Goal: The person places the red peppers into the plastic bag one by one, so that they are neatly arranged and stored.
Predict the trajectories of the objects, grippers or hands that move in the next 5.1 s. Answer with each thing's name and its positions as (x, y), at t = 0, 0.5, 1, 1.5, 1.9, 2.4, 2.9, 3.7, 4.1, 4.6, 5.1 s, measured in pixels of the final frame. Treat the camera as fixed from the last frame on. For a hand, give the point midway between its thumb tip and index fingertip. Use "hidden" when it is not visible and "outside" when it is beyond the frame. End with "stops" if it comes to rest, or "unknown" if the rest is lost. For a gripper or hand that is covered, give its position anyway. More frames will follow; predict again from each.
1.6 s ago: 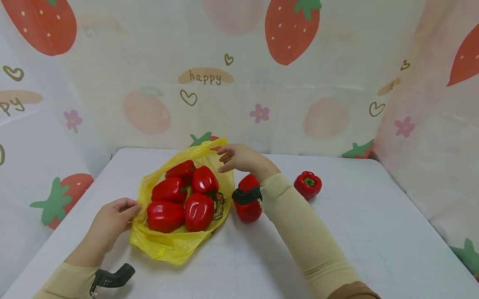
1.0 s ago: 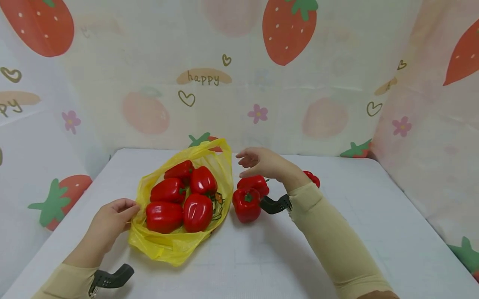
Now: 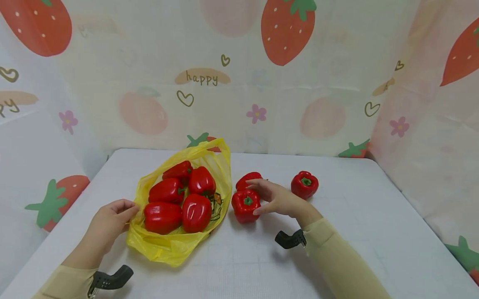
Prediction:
red bell pepper: (245, 206) (246, 206) (246, 206) (242, 196) (230, 184) (210, 169) (191, 170) (182, 178) (183, 179) (177, 185) (177, 186)
right hand: (246, 194) (244, 199) (244, 201) (241, 193) (229, 181) (210, 167) (193, 166) (187, 174) (191, 170) (190, 180) (193, 178)

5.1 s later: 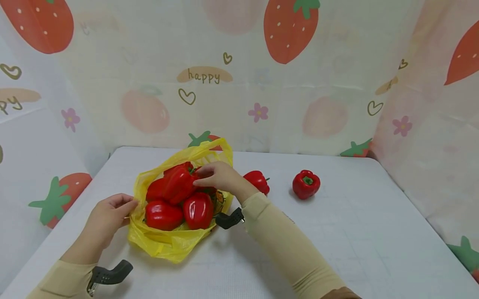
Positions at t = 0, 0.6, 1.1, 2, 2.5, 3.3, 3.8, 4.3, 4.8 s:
red bell pepper: (256, 183) (256, 183) (256, 183) (256, 183) (253, 185) (254, 183) (257, 175) (245, 165) (216, 165)
right hand: (195, 177) (220, 163) (249, 163) (253, 175) (254, 181) (255, 181) (259, 173) (247, 163) (221, 163)

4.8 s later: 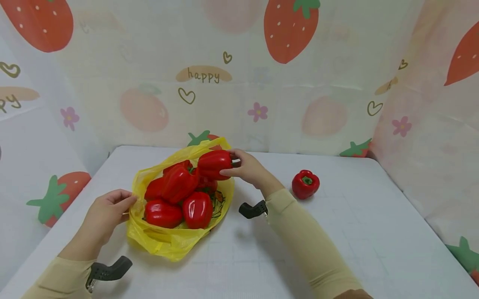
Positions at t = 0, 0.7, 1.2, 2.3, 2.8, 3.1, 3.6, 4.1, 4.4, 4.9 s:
red bell pepper: (215, 164) (202, 160) (189, 158) stops
right hand: (221, 162) (205, 158) (197, 157) (204, 154) (226, 147) (244, 145) (277, 149) (300, 158) (303, 166) (300, 175)

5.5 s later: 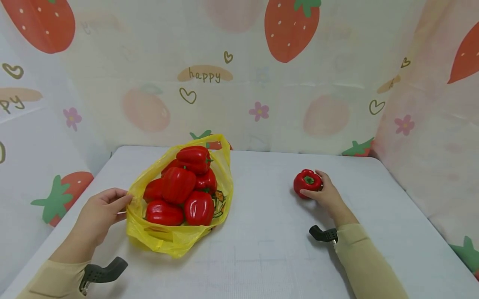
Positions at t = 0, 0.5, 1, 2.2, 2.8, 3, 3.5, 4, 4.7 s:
red bell pepper: (307, 184) (308, 184) (308, 182) (246, 161) (205, 161) (192, 166) (161, 178) (150, 190) (154, 200)
right hand: (302, 178) (302, 180) (302, 178) (244, 159) (206, 161) (192, 167) (165, 176) (155, 185) (167, 180)

